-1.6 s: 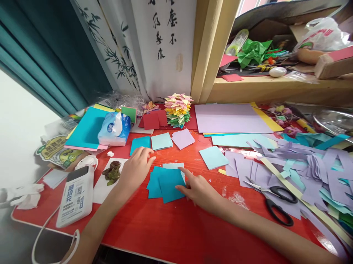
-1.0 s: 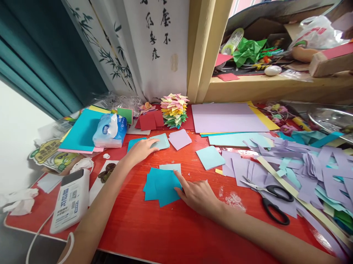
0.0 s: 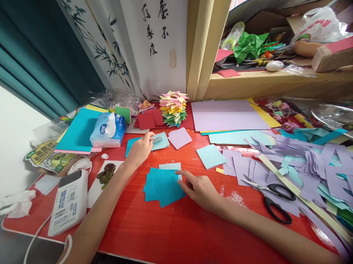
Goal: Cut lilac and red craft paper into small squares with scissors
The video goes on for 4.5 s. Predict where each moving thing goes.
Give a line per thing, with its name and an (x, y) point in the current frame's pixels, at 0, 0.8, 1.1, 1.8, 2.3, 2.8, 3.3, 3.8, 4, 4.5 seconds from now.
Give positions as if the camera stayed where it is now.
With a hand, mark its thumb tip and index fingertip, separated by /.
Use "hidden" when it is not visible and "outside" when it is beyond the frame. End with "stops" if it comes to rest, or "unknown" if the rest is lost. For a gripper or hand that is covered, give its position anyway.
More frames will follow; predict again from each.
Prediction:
loose light blue paper squares: hidden (181, 157) (180, 159) (178, 163) (177, 163) (171, 167) (163, 194) stops
left hand: (152, 142)/(155, 137) (175, 181)/(177, 187) (172, 205)/(169, 211) (167, 162)/(167, 152) (162, 162)/(164, 152) (162, 164)/(159, 156) (172, 163)/(169, 151) (154, 139)/(150, 132) (158, 155)/(160, 149) (154, 184)/(150, 181)
right hand: (180, 181)/(176, 174) (189, 160)/(186, 164) (186, 163)/(185, 165) (188, 163)/(185, 163) (190, 164)/(185, 161) (196, 161)/(190, 162) (191, 163)/(189, 170) (187, 171)/(181, 169) (184, 177)/(180, 172) (171, 221)/(163, 214)

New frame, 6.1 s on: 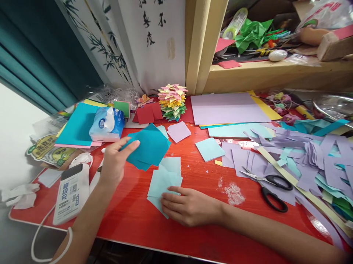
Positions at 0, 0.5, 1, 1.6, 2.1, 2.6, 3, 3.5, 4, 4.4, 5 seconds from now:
teal paper squares: (148, 147) (166, 187) (169, 176) (177, 168) (179, 161) (181, 161) (183, 163) (182, 162) (182, 162) (184, 163) (186, 158)
left hand: (139, 143)/(138, 140) (169, 178)/(170, 158) (171, 170)/(170, 157) (174, 165)/(173, 153) (172, 162)/(170, 149) (175, 167)/(176, 155) (180, 174)/(175, 150) (180, 173)/(172, 148) (174, 164)/(177, 157) (176, 165)/(183, 162) (182, 155)/(182, 154)
right hand: (172, 214)/(162, 207) (187, 167)/(183, 163) (178, 176)/(178, 156) (186, 164)/(186, 161) (186, 164)/(187, 155) (186, 166)/(189, 148) (188, 169)/(188, 151) (190, 164)/(191, 159) (190, 164)/(190, 161) (191, 164)/(189, 162) (200, 145)/(198, 139)

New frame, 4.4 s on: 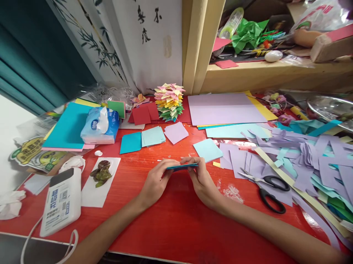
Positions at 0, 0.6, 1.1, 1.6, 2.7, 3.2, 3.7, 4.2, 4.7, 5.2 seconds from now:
teal paper squares: (182, 166) (184, 160) (187, 161) (185, 162) stops
left hand: (173, 169)/(181, 165) (179, 157)/(179, 156) (181, 158)/(180, 156) (177, 142)/(175, 134) (174, 142)/(173, 133) (163, 142)/(166, 131) (158, 144)/(160, 135) (150, 137)/(156, 126) (155, 145)/(156, 139) (154, 144)/(156, 140)
right hand: (190, 167)/(187, 165) (198, 148)/(196, 141) (216, 135)/(214, 126) (212, 141)/(206, 143) (184, 128)/(182, 130) (184, 130)/(183, 132) (180, 135)/(179, 136) (162, 142)/(159, 141) stops

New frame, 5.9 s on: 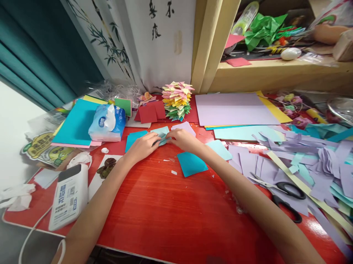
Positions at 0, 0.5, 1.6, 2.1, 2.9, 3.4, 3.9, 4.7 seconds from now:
left hand: (160, 142)/(162, 140) (157, 138)/(161, 135) (158, 143)/(164, 139) (162, 144)/(164, 140) (157, 138)/(160, 136) (156, 130)/(153, 121) (156, 136)/(156, 127) (157, 131)/(154, 132)
right hand: (168, 140)/(165, 140) (168, 141)/(165, 138) (168, 139)/(166, 137) (168, 139)/(165, 137) (170, 140)/(165, 135) (170, 124)/(170, 128) (168, 135)/(165, 128) (171, 124)/(170, 127)

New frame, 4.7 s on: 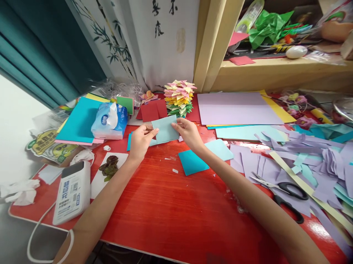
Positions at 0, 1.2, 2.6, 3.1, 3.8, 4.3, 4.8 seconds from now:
left hand: (159, 129)/(156, 130) (164, 133)/(163, 126) (170, 136)/(169, 137) (171, 136)/(171, 136) (161, 130)/(157, 122) (160, 136)/(158, 132) (158, 129)/(156, 121)
right hand: (173, 123)/(172, 126) (173, 119)/(173, 123) (174, 120)/(175, 123) (175, 120)/(175, 123) (179, 118)/(177, 120) (172, 132)/(173, 131) (171, 128)/(178, 130)

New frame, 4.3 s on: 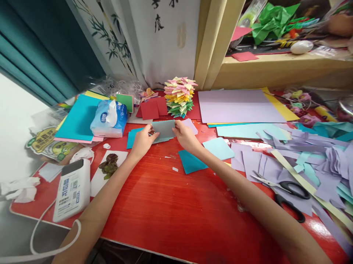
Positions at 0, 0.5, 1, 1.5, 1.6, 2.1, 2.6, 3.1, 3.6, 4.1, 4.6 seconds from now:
small batch of light blue paper squares: hidden hidden (147, 149) (140, 151) (140, 152) (160, 168) (164, 170) stops
left hand: (160, 134)/(158, 130) (158, 127)/(156, 119) (143, 147)/(140, 141) (135, 149)/(131, 140) (135, 149)/(132, 141) (156, 163)/(155, 159) (184, 138)/(183, 134) (182, 129)/(191, 119) (189, 137)/(188, 130) (186, 130)/(184, 133) (186, 130)/(184, 133)
right hand: (172, 130)/(173, 130) (171, 126)/(179, 128) (177, 140)/(176, 144) (168, 157)/(172, 158) (167, 157)/(171, 158) (178, 138)/(177, 141) (203, 121)/(198, 127) (204, 127)/(201, 131) (203, 132)/(199, 131) (203, 132)/(199, 131) (200, 130)/(201, 133)

